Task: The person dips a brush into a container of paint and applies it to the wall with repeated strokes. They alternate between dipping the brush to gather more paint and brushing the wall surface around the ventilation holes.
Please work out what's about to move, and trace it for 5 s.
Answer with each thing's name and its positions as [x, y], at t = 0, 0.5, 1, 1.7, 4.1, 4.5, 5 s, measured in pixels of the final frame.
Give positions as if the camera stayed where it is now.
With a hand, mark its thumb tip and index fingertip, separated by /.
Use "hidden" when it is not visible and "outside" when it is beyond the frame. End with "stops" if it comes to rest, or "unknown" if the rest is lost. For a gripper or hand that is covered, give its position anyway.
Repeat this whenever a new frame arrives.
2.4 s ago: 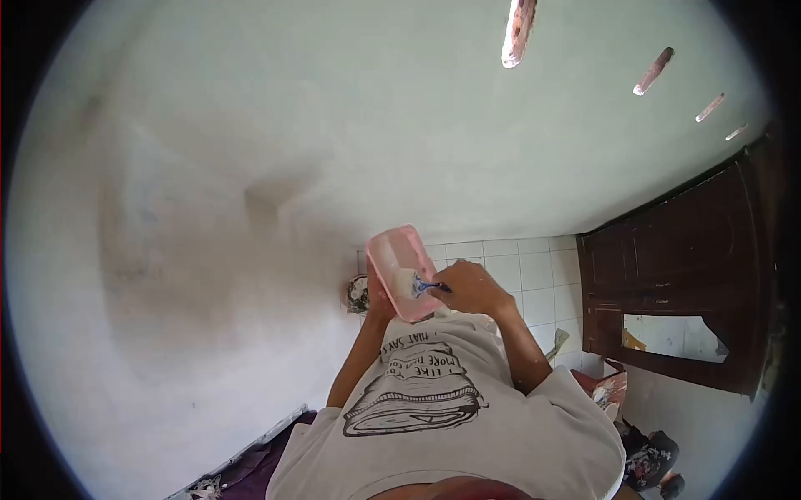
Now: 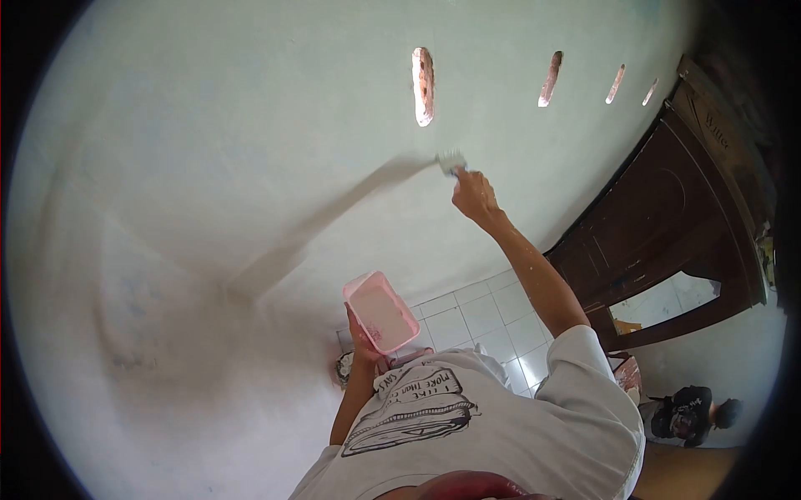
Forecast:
pink plastic paint container: hidden [387, 306] [374, 308] hidden [370, 307] [366, 313] [376, 311]
blue-handled paintbrush: [457, 170] [478, 3] [459, 100] [428, 10] [477, 26] [451, 200] [446, 148]
right hand: [460, 176]/[460, 158] [480, 2]/outside [466, 104]/[464, 104] [441, 28]/[439, 16] [460, 25]/[466, 24] [457, 206]/[457, 196] [445, 159]/[447, 147]

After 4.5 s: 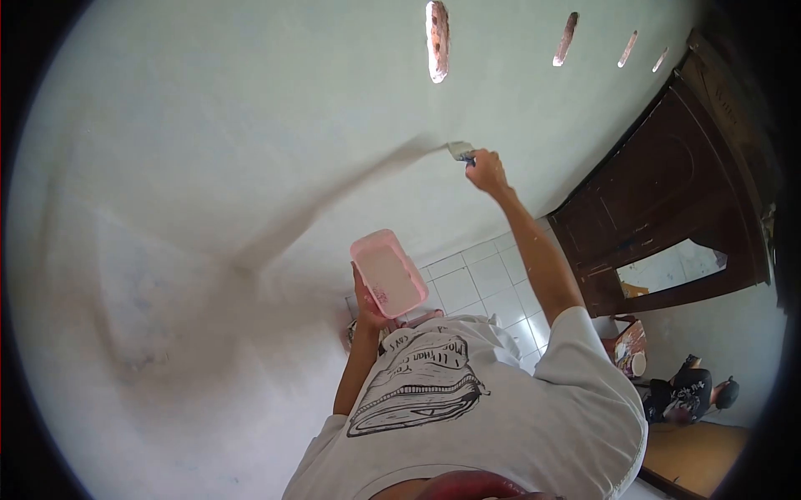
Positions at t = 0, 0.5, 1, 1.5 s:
pink plastic paint container: [388, 274] [398, 271] [400, 256] [397, 253]
blue-handled paintbrush: [467, 156] [464, 102] [470, 74] [477, 67]
left hand: [354, 271]/[382, 252] [369, 279]/[387, 253] [367, 251]/[389, 234] [362, 251]/[384, 235]
right hand: [472, 162]/[472, 152] [464, 113]/[466, 101] [475, 92]/[473, 87] [473, 85]/[470, 78]

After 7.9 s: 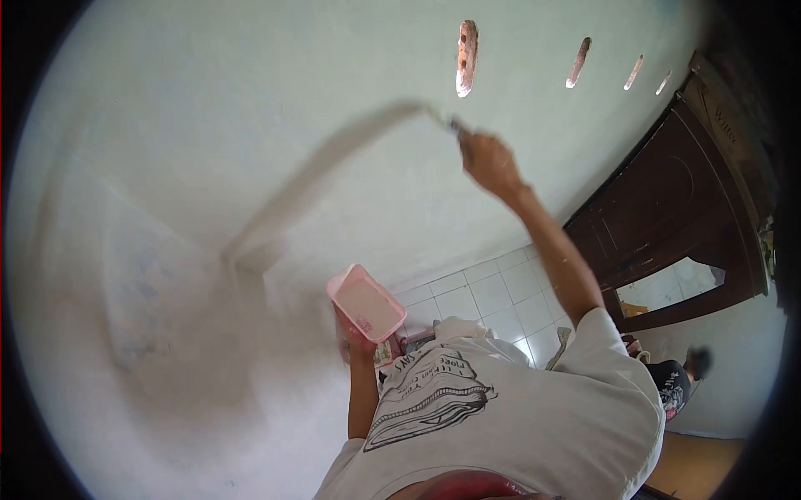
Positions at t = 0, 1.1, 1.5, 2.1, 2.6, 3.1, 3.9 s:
pink plastic paint container: [367, 304] [376, 300] [365, 290] [391, 263] stops
blue-handled paintbrush: [451, 124] [430, 130] [460, 124] [504, 72] outside [520, 45] [520, 77]
left hand: [334, 303]/[352, 285] [348, 303]/[360, 282] [348, 307]/[342, 273] [352, 267]/[373, 244] [356, 255]/[381, 242] [358, 260]/[380, 248] [364, 265]/[381, 253]
right hand: [466, 142]/[459, 122] [434, 146]/[433, 131] [465, 139]/[467, 135] [515, 91]/[508, 83] outside [536, 50]/[530, 43] [534, 81]/[524, 73]

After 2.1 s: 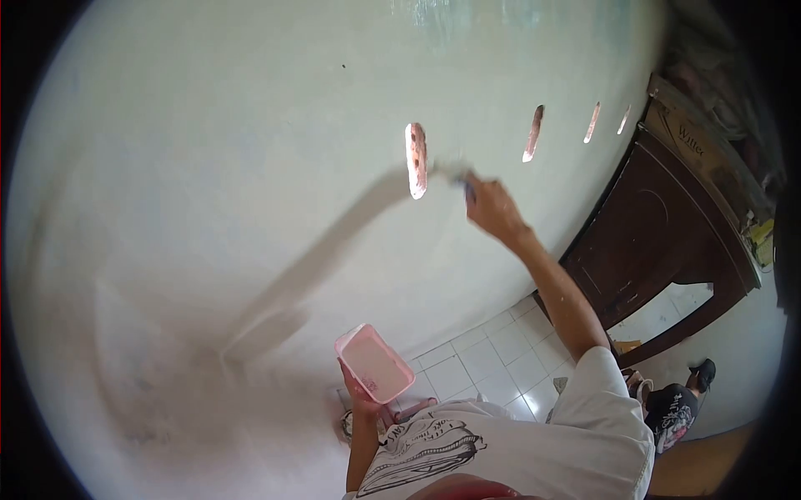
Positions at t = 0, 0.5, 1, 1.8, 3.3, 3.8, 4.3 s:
blue-handled paintbrush: [462, 176] outside [473, 151] [476, 182] [484, 221] outside [485, 235]
right hand: [473, 195]/[466, 186] outside [488, 155]/[483, 146] [489, 184]/[480, 176] [490, 217]/[483, 206] outside [495, 228]/[487, 222]

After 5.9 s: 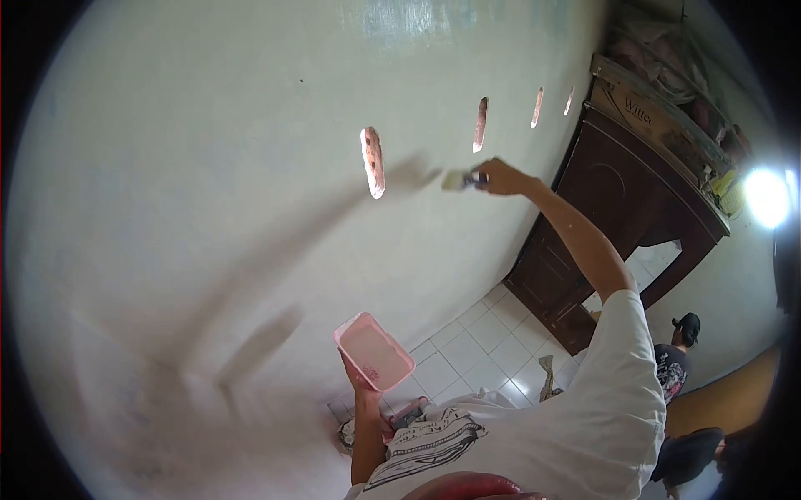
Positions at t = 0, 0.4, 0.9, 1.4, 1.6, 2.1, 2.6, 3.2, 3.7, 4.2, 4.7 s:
blue-handled paintbrush: [468, 180] outside [467, 165] [453, 40] [467, 182] [464, 21] [460, 103] [499, 26] [470, 150] [464, 67] [443, 160]
right hand: [475, 176]/[469, 167] [490, 6]/[487, 1] [478, 148]/[469, 142] [462, 55]/[455, 44] [475, 179]/[464, 171] [468, 28]/[467, 23] [477, 112]/[470, 110] [491, 24]/[490, 20] [482, 147]/[473, 144] [467, 75]/[469, 74] outside

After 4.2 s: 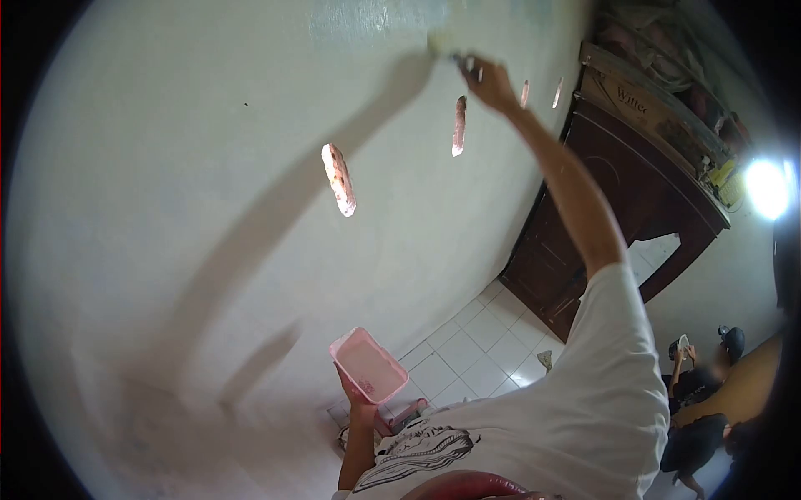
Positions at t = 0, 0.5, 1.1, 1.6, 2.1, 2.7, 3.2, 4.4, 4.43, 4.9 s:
pink plastic paint container: [369, 366] [368, 365] [363, 368] [332, 400] [332, 419] [346, 399] [345, 396] [338, 404] [338, 405] [372, 425]
blue-handled paintbrush: [457, 57] [437, 161] [410, 284] [343, 391] [364, 299] [425, 277] [410, 181] [349, 389] [351, 396] [384, 429]
left hand: [331, 367]/[349, 356] [337, 363]/[357, 351] [327, 367]/[347, 350] [302, 408]/[315, 385] [309, 432]/[318, 407] [336, 424]/[323, 388] [321, 399]/[334, 377] [308, 412]/[324, 391] [308, 413]/[325, 391] [342, 433]/[356, 415]
right hand: [460, 66]/[462, 65] outside [422, 291]/[413, 284] [360, 389]/[350, 385] [376, 311]/[374, 299] [430, 274]/[425, 269] [421, 204]/[419, 191] [362, 391]/[348, 383] [363, 396]/[349, 389] [395, 426]/[377, 414]

